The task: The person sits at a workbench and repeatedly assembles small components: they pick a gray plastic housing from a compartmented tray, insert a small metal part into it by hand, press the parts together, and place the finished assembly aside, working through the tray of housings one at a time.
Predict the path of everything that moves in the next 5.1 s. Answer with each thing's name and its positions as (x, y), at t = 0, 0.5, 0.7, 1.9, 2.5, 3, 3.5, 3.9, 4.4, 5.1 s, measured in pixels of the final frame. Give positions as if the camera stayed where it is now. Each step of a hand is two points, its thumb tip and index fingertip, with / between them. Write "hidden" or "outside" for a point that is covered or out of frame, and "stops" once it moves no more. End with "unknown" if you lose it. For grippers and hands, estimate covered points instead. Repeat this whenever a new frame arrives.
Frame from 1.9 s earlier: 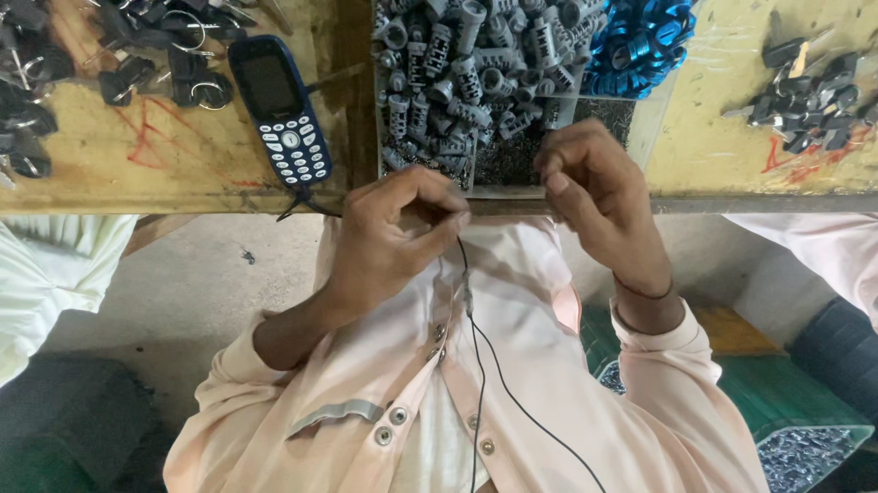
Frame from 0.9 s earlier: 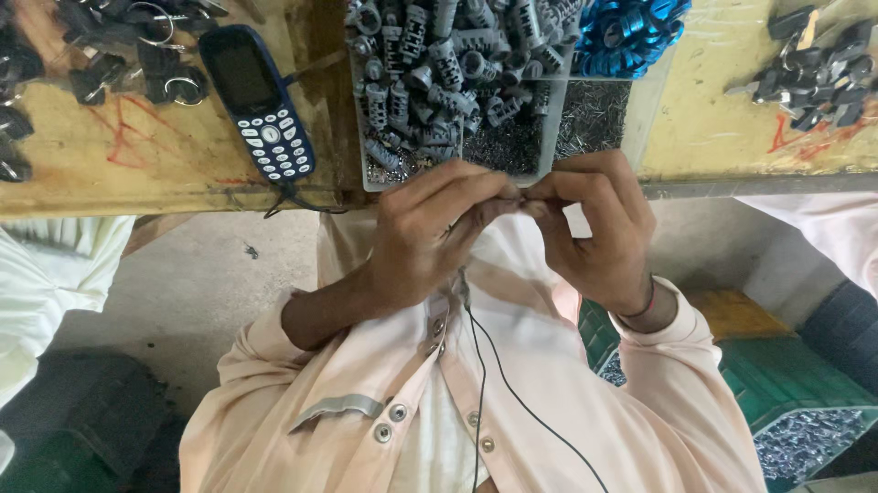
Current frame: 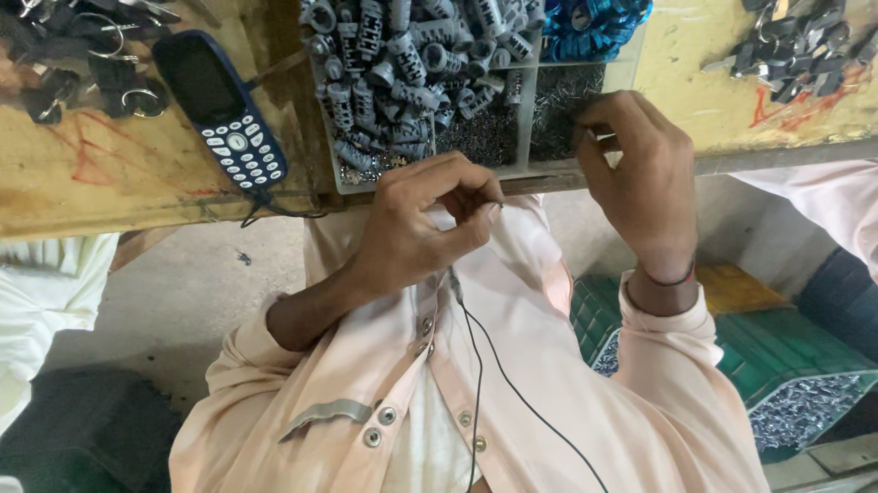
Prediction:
gray plastic lock housing: hidden hidden hidden (512, 168) (491, 185) (495, 200) (506, 210) (508, 212) (505, 211) (510, 199)
shiny blue cap: hidden hidden hidden hidden hidden hidden hidden hidden outside (527, 181)
tiny metal shutter with spring: (499, 204) (499, 195) (502, 196) (490, 187) hidden hidden hidden hidden hidden hidden
left hand: (490, 212)/(490, 198) (484, 196)/(492, 186) (484, 200)/(494, 185) (479, 192)/(483, 188) (481, 197)/(467, 195) (489, 220)/(487, 191) (494, 227)/(499, 209) (493, 227)/(497, 212) (494, 229)/(494, 217) (489, 222)/(491, 212)
right hand: (580, 128)/(589, 124) (508, 203)/(521, 191) (510, 200)/(520, 191) (518, 173)/(502, 149) (511, 210)/(490, 172) (489, 211)/(493, 172) (613, 13)/(634, 4) (622, 4)/outside (643, 8)/(649, 2) (545, 193)/(527, 174)

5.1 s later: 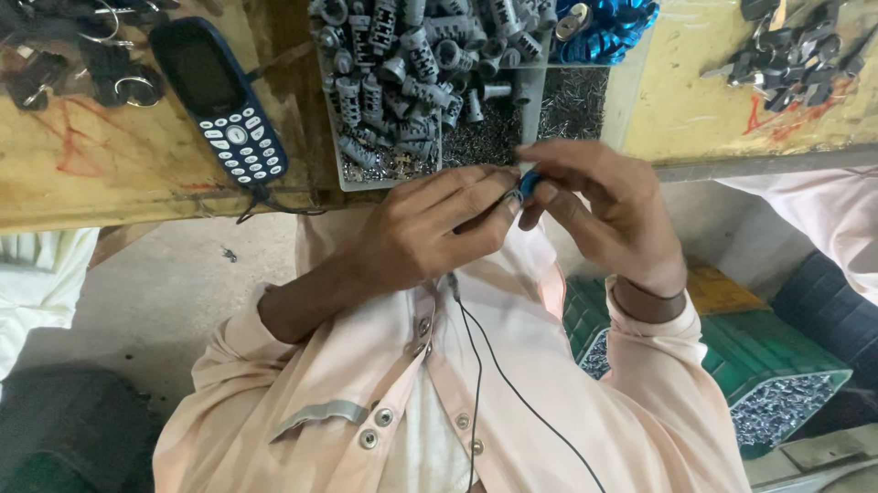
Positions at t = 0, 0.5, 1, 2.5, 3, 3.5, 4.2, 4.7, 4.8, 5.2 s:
gray plastic lock housing: (512, 200) hidden hidden (685, 55) stops
shiny blue cap: (528, 182) (492, 202) (492, 203) (690, 72) stops
left hand: (493, 223)/(496, 212) (489, 224)/(482, 205) (511, 216)/(514, 185) (388, 181)/(389, 179) (401, 190)/(384, 191) (388, 194)/(401, 165) (450, 205)/(452, 179) (496, 182)/(500, 141) (498, 178)/(503, 148) (481, 166)/(485, 154)
right hand: (550, 195)/(533, 175) (514, 200)/(525, 181) (759, 31)/(782, 9) (487, 153)/(494, 139) (474, 148)/(475, 130) (479, 154)/(480, 138) (518, 146)/(529, 134) (518, 164)/(516, 151) (514, 172)/(514, 157) (508, 158)/(512, 144)

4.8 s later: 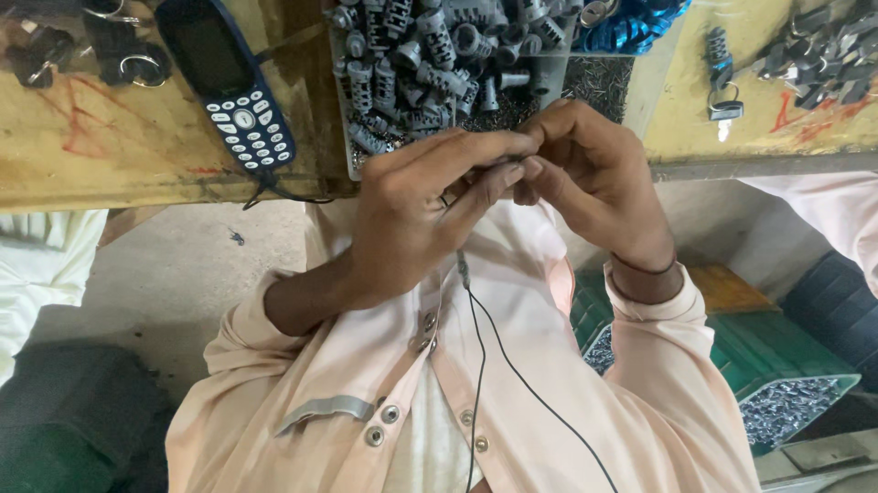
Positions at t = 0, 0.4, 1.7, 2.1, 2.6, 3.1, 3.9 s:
left hand: (513, 172)/(520, 140) (496, 159)/(500, 146) (482, 183)/(482, 172) (483, 182)/(484, 169) (473, 185)/(479, 175) (480, 193)/(487, 177) (492, 190)/(499, 169)
right hand: (529, 165)/(529, 149) (524, 150)/(528, 136) (519, 204)/(520, 184) (645, 200)/(635, 197) (524, 144)/(535, 127) (511, 144)/(527, 136) (532, 156)/(557, 131)

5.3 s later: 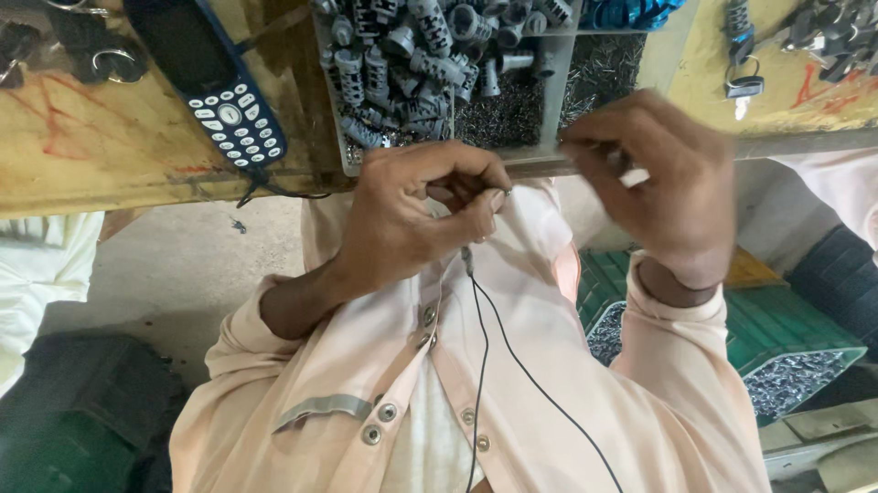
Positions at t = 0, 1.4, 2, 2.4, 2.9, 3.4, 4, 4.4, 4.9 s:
gray plastic lock housing: hidden hidden hidden hidden (550, 133) (517, 175) (530, 173) (519, 193) (524, 182)
tiny metal shutter with spring: (506, 190) (531, 199) (520, 203) (508, 221) (506, 209) (507, 182) hidden hidden hidden
left hand: (496, 201)/(502, 181) (515, 200)/(523, 181) (511, 206)/(518, 201) (499, 237)/(502, 226) (496, 216)/(498, 203) (500, 191)/(492, 184) (512, 186)/(512, 166) (511, 208)/(510, 183) (520, 200)/(516, 169)
right hand: (549, 153)/(565, 120) (532, 206)/(548, 186) (519, 212)/(532, 202) (510, 220)/(524, 186) (510, 101)/(518, 82) (530, 173)/(521, 151) (520, 174)/(531, 150) (628, 1)/outside (594, 141)/(600, 112)

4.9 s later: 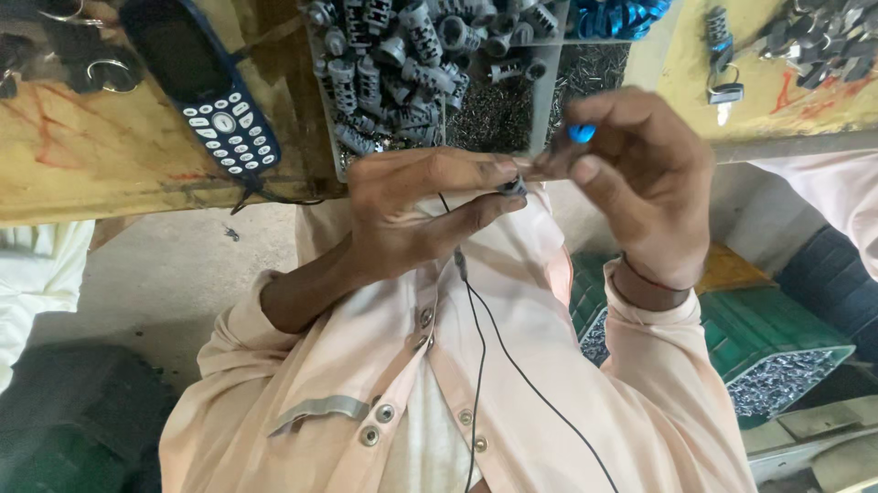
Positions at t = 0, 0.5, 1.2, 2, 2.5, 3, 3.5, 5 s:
gray plastic lock housing: (716, 26) (716, 26) (716, 26) (591, 85) (487, 146) (508, 158) hidden hidden
shiny blue cap: (720, 45) (720, 45) (720, 45) (602, 111) (502, 155) (513, 165) hidden hidden
shiny blue cap: (582, 133) (533, 194) (515, 201) (545, 214) hidden hidden hidden hidden
black-headed keys on a ring: (726, 92) (726, 92) (726, 92) (619, 190) (525, 191) (528, 202) hidden hidden
left hand: (511, 204)/(507, 174) (500, 200)/(504, 186) (518, 216)/(531, 177) (534, 215)/(538, 184) (510, 217)/(512, 188) (515, 234)/(505, 205) (404, 166)/(401, 148) (498, 187)/(512, 163)
right hand: (582, 146)/(587, 118) (558, 191)/(552, 179) (525, 202)/(546, 171) (613, 172)/(699, 146) (502, 230)/(535, 172) (509, 249)/(542, 181) (504, 148)/(519, 138) (531, 179)/(517, 184)

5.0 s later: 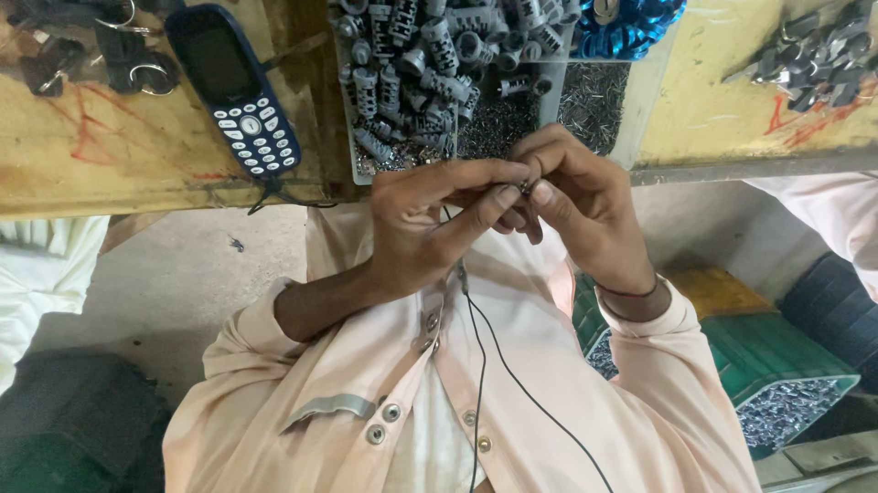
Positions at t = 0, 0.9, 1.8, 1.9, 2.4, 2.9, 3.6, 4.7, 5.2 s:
gray plastic lock housing: (542, 85) (542, 85) (542, 85) (542, 85) (542, 85) (542, 85) (530, 144) (516, 176) (517, 224)
tiny metal shutter with spring: (525, 188) (500, 205) (512, 198) (513, 199) (506, 211) (494, 220) (510, 218) hidden hidden
left hand: (505, 192)/(520, 169) (491, 216)/(495, 199) (497, 204)/(504, 190) (497, 204)/(504, 191) (492, 212)/(495, 199) (488, 230)/(492, 215) (496, 231)/(501, 217) (511, 222)/(501, 192) (510, 235)/(514, 219)
right hand: (537, 185)/(523, 191) (584, 136)/(603, 132) (521, 202)/(534, 192) (520, 204)/(533, 194) (514, 199)/(528, 191) (504, 222)/(509, 215) (530, 135)/(544, 118) (517, 182)/(524, 157) (656, 17)/(668, 3)

